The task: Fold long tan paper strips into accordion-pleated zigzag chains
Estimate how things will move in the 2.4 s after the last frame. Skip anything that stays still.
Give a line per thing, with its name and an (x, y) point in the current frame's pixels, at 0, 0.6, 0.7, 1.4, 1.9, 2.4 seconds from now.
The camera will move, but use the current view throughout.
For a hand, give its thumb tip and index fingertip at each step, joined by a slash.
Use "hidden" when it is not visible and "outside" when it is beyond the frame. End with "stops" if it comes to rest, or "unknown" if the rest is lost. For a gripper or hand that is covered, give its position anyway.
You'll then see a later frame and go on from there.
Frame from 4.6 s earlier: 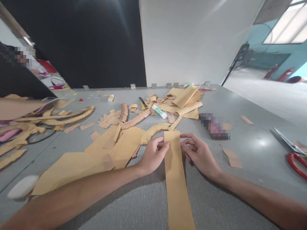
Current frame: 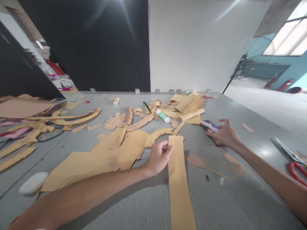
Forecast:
smartphone: (211, 127) (216, 132) stops
left hand: (175, 146)/(166, 153) (175, 146)/(167, 153) (175, 146)/(166, 153) (180, 149)/(181, 152) (177, 147)/(174, 154) (174, 143)/(171, 151)

